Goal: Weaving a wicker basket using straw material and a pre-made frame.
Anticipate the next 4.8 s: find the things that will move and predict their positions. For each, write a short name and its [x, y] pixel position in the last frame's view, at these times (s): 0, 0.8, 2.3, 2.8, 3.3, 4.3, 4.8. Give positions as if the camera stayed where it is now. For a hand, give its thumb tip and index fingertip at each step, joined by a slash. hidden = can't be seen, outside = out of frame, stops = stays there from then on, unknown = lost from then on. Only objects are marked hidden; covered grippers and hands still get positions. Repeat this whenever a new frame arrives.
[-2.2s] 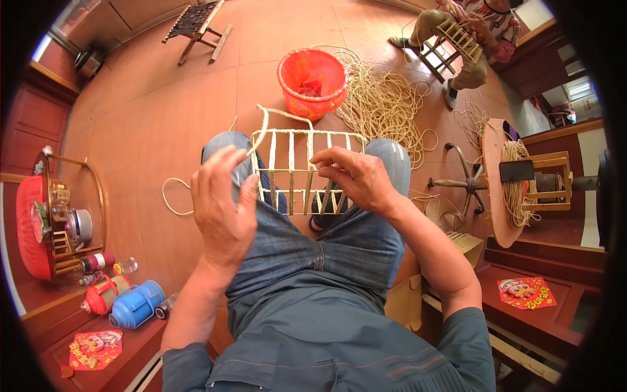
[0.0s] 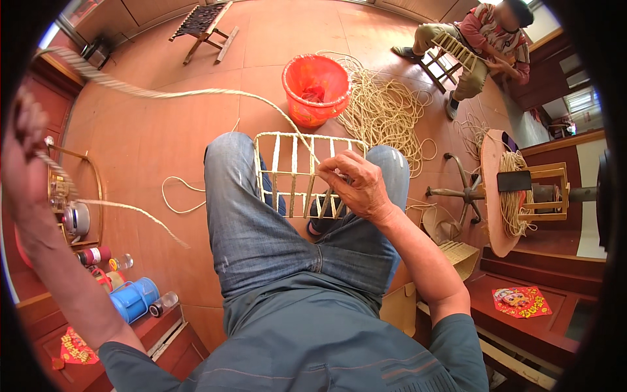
long twisted straw cord: [127, 89] [333, 269] [85, 78] [230, 169] [220, 156] [243, 212] [122, 149]

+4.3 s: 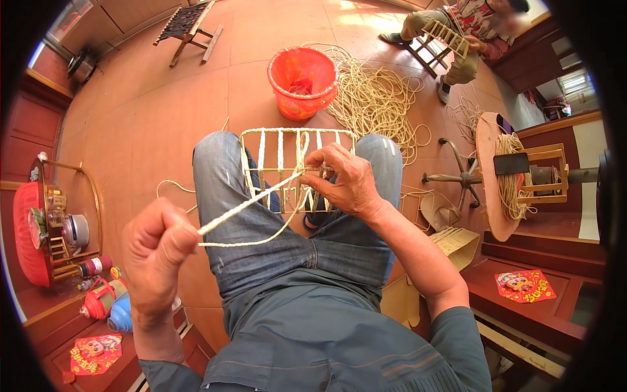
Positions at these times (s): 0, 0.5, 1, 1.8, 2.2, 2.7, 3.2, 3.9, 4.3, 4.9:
long twisted straw cord: [230, 213] [109, 160] [98, 117] [213, 233] [213, 234] [214, 234] [215, 235] [99, 152] [94, 132] [190, 158]
right hand: [305, 177]/[314, 163] [302, 167]/[313, 162] [308, 165]/[311, 161] [312, 166]/[313, 165] [312, 166]/[314, 170] [315, 172]/[314, 167] [313, 172]/[313, 165] [305, 168]/[312, 166] [305, 165]/[311, 163] [309, 169]/[309, 161]

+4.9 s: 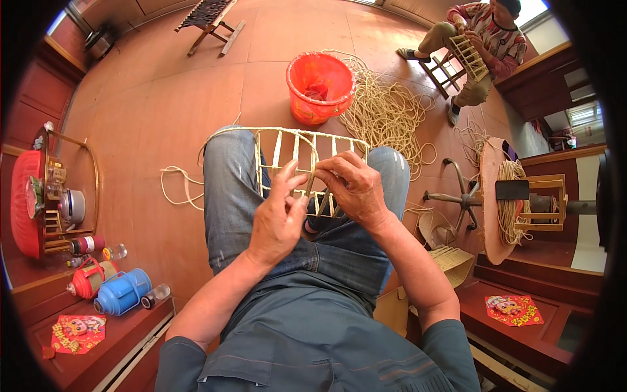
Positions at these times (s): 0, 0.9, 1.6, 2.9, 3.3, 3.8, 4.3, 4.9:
long twisted straw cord: [204, 147] [270, 117] [317, 150] [107, 86] [253, 95] [302, 142] [303, 144] [305, 149]
left hand: [302, 200]/[290, 161] [306, 196]/[310, 160] [311, 190]/[318, 178] unknown
right hand: [320, 173]/[322, 166] [324, 175]/[324, 171] [319, 189]/[325, 181] [312, 179]/[316, 177] [312, 183]/[315, 178] [316, 186]/[315, 178] [312, 187]/[317, 179] [313, 195]/[315, 181]

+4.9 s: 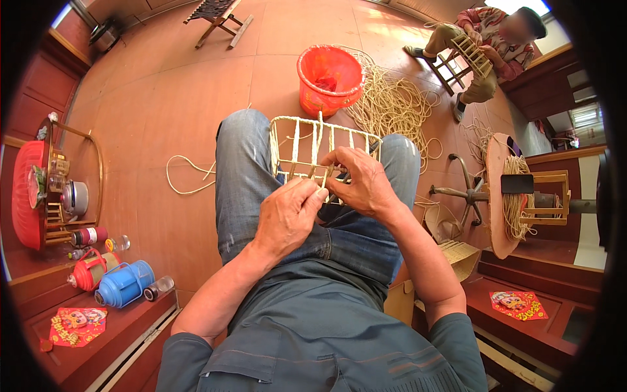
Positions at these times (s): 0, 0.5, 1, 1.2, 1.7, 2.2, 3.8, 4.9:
long twisted straw cord: [320, 132] [173, 110] [125, 162] [231, 236] [388, 196] [368, 201] [102, 69] [203, 222]
left hand: [322, 193]/[314, 199] [67, 108]/[87, 129] unknown
right hand: [327, 179]/[329, 165] [322, 169]/[330, 163] [322, 161]/[328, 157] [323, 163]/[328, 160] [332, 173]/[328, 165] [334, 177]/[330, 168] [321, 165]/[326, 159] [328, 166]/[330, 163]

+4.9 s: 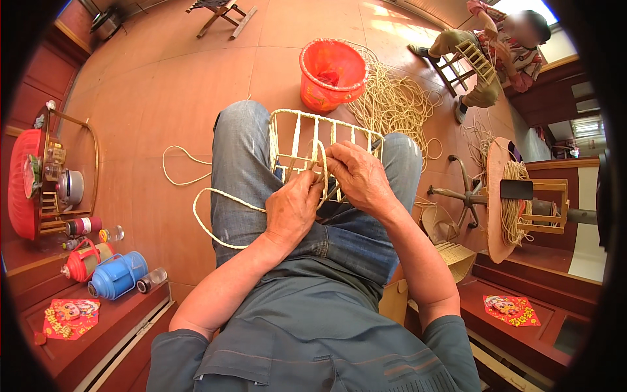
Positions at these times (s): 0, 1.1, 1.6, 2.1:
long twisted straw cord: [198, 216] [280, 202] [141, 126] [122, 89]
left hand: [319, 187]/[314, 182] [264, 202]/[261, 227] [22, 123]/[34, 165] unknown

